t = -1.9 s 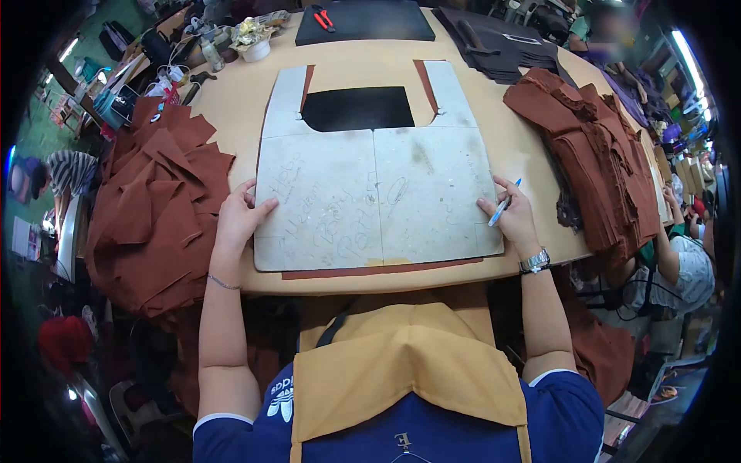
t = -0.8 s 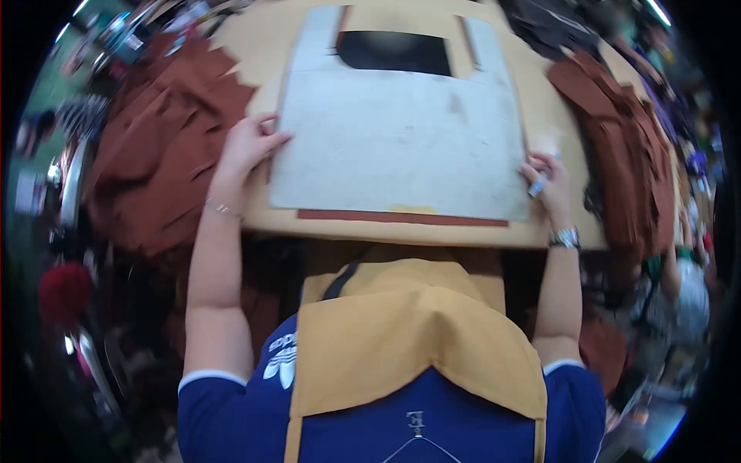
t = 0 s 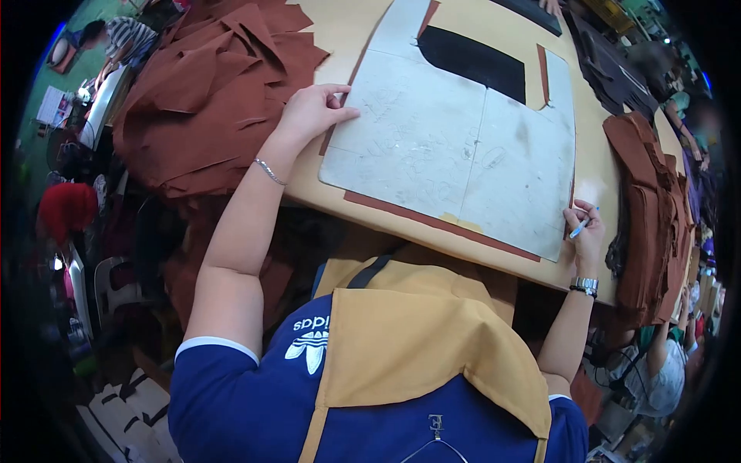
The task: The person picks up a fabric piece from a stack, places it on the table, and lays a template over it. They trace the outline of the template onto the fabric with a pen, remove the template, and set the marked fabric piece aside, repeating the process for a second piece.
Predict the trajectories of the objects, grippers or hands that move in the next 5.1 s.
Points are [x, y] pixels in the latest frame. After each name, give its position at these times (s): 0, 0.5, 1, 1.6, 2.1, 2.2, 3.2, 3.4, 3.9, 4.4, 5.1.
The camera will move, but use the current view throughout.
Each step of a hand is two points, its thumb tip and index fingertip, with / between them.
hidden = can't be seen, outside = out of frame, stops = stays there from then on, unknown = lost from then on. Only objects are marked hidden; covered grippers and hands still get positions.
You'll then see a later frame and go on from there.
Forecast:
pale gray pattern template: [465, 153] [466, 156] [462, 161] [464, 165] [462, 162] [467, 165] [444, 165] [455, 162] [460, 162] [465, 161] [464, 177]
blue ballpoint pen: [581, 226] [602, 201] [547, 113] [523, 99] [528, 98] [525, 95] [450, 46] [461, 46] [579, 121] [577, 120] [599, 210]
left hand: [356, 115]/[346, 91] [438, 103]/[440, 70] [469, 111]/[471, 84] [470, 113]/[472, 87] [452, 111]/[438, 76] [450, 110]/[435, 74] [451, 109]/[424, 64] [451, 111]/[429, 70] unknown
right hand: [567, 211]/[573, 202] [608, 182]/[585, 172] [529, 102]/[526, 100] [502, 92]/[504, 97] [511, 91]/[510, 89] [509, 89]/[509, 85] [425, 47]/[427, 47] [438, 44]/[439, 46] [558, 109]/[558, 112] [558, 108]/[557, 112] [586, 183]/[585, 179]

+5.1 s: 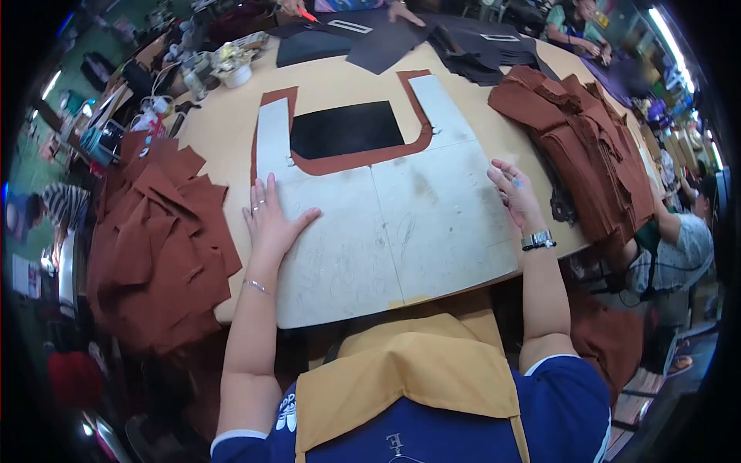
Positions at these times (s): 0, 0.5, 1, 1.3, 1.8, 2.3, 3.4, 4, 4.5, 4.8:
pale gray pattern template: [386, 231] [502, 146] [583, 137] [576, 139] stops
blue ballpoint pen: [516, 185] [633, 205] [545, 175] [462, 197] [461, 198] [462, 198] [460, 201] [459, 202] [479, 192] [409, 236]
rust-brown fabric piece: [361, 160] [361, 160] [349, 203] [183, 318] [243, 397] [242, 392] [227, 393] stops
rust-brown fabric piece: hidden hidden hidden hidden hidden hidden [135, 266] [137, 241] [305, 217] [316, 226]
left hand: [316, 213]/[269, 177] [295, 195]/[255, 180] [257, 164]/[256, 157] [103, 332]/[111, 319] [221, 451]/[223, 457] [244, 403]/[241, 404] [137, 321]/[118, 318] [132, 222]/[143, 220] [353, 251]/[348, 233] [368, 251]/[368, 243]
right hand: [490, 173]/[490, 167] [614, 168]/[609, 158] [532, 157]/[541, 138] [443, 196]/[443, 172] [442, 196]/[441, 174] [442, 195]/[443, 175] [444, 198]/[443, 178] [445, 198]/[445, 176] [464, 178]/[462, 164] [406, 234]/[387, 225]

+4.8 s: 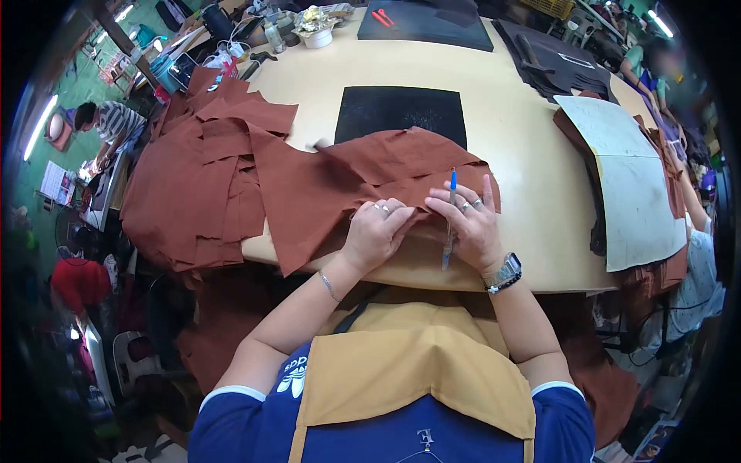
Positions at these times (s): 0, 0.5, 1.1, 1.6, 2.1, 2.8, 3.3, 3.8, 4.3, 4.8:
pale gray pattern template: [631, 179] [631, 179] [631, 179] [631, 179] [631, 179] [631, 179] [643, 174] [657, 167] [516, 128] [433, 196]
blue ballpoint pen: [450, 218] [557, 224] [579, 97] [615, 39] [529, 206] [630, 294] [663, 264] [699, 219] [623, 217] [555, 216]
rust-brown fabric piece: [365, 185] [410, 211] [444, 165] outside [427, 143] [435, 198] [423, 267] stops
left hand: [408, 222]/[410, 214] [367, 231]/[370, 225] [319, 95]/[314, 100] outside [341, 186]/[344, 180] [341, 258]/[337, 248] unknown
right hand: [448, 215]/[433, 200] [527, 211]/[527, 192] [560, 87]/[556, 74] [605, 4]/outside [522, 203]/[519, 193] [631, 265]/[646, 269] unknown

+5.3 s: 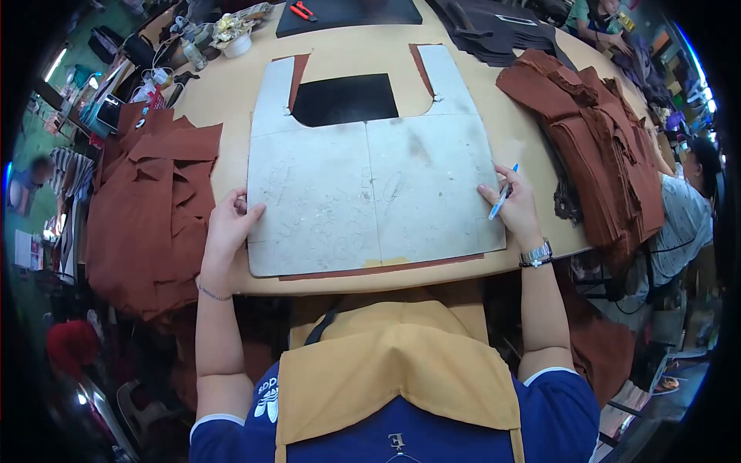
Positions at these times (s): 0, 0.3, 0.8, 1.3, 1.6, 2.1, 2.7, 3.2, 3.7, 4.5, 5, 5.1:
pale gray pattern template: [373, 189] [374, 188] [375, 188] [365, 189] [364, 190] [374, 189] [377, 191] [372, 190] [354, 192] [365, 191] [372, 189] [374, 188]
blue ballpoint pen: [502, 193] [501, 192] [502, 184] [516, 193] [519, 193] [515, 160] [405, 110] [399, 115] [336, 96] [353, 85] [472, 99] [470, 99]
left hand: [260, 207]/[249, 191] [262, 207]/[250, 191] [264, 207]/[248, 190] [263, 206]/[248, 187] [263, 206]/[249, 188] [323, 164]/[315, 134] [350, 155]/[345, 124] [335, 162]/[321, 143] [336, 163]/[308, 131] stops
right hand: [480, 189]/[493, 170] [480, 191]/[493, 168] [485, 182]/[491, 167] [492, 187]/[497, 172] [494, 187]/[498, 171] [503, 134]/[486, 130] [381, 114]/[385, 114] [376, 118]/[380, 119] [314, 106]/[316, 106] [333, 89]/[334, 88] [446, 99]/[448, 102] [444, 99]/[447, 102]

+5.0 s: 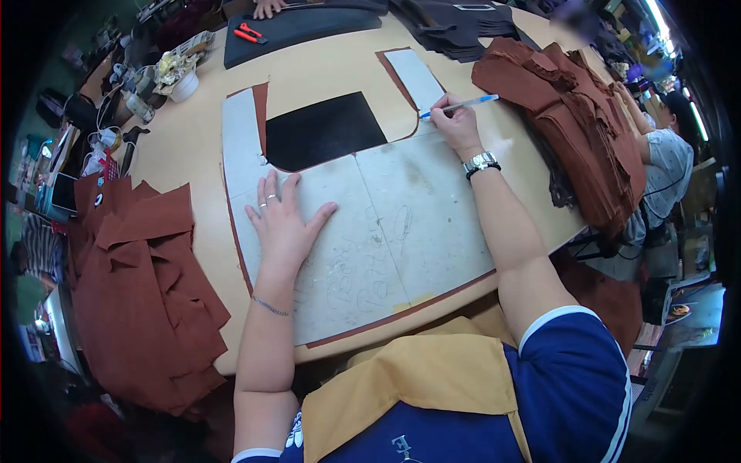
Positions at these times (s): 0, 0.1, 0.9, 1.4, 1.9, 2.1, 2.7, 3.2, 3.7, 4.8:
pale gray pattern template: [376, 226] [377, 225] [389, 232] [389, 233] [554, 114] [569, 121] [555, 115] stops
blue ballpoint pen: [459, 105] [457, 106] [500, 175] [541, 191] [644, 178] [562, 168] [464, 179] [466, 180] stops
rust-brown fabric piece: [399, 315] [399, 315] [399, 315] [399, 315] [387, 231] [376, 236] [203, 397] [267, 437] [259, 439] [242, 453]
left hand: [333, 207]/[293, 176] [331, 207]/[294, 177] [327, 239]/[285, 198] [292, 231]/[237, 208] [274, 224]/[229, 219] [259, 208]/[243, 206] outside [254, 437]/[240, 436] [283, 425]/[273, 418] [191, 425]/[172, 432]
right hand: [431, 110]/[433, 113] [430, 110]/[432, 113] [487, 164]/[491, 154] [517, 177]/[511, 163] [637, 157]/[650, 149] [551, 151]/[556, 131] [442, 178]/[438, 160] [443, 179]/[443, 159] stops

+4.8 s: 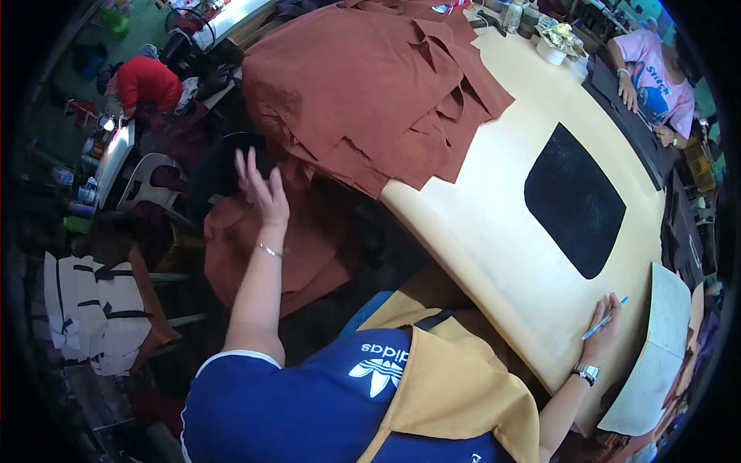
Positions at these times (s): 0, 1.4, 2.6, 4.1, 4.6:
blue ballpoint pen: [606, 318] [642, 353] [642, 314] [579, 224] [579, 224]
rust-brown fabric piece: [365, 93] [556, 242] [629, 210] [535, 263] [534, 264]
left hand: [280, 172]/[255, 151] [500, 259]/[516, 254] [558, 172]/[567, 170] [562, 228]/[566, 178] [563, 227]/[565, 177]
right hand: [603, 305]/[613, 296] [637, 332]/[646, 326] [644, 305]/[649, 298] [567, 215]/[577, 203] [565, 214]/[575, 196]

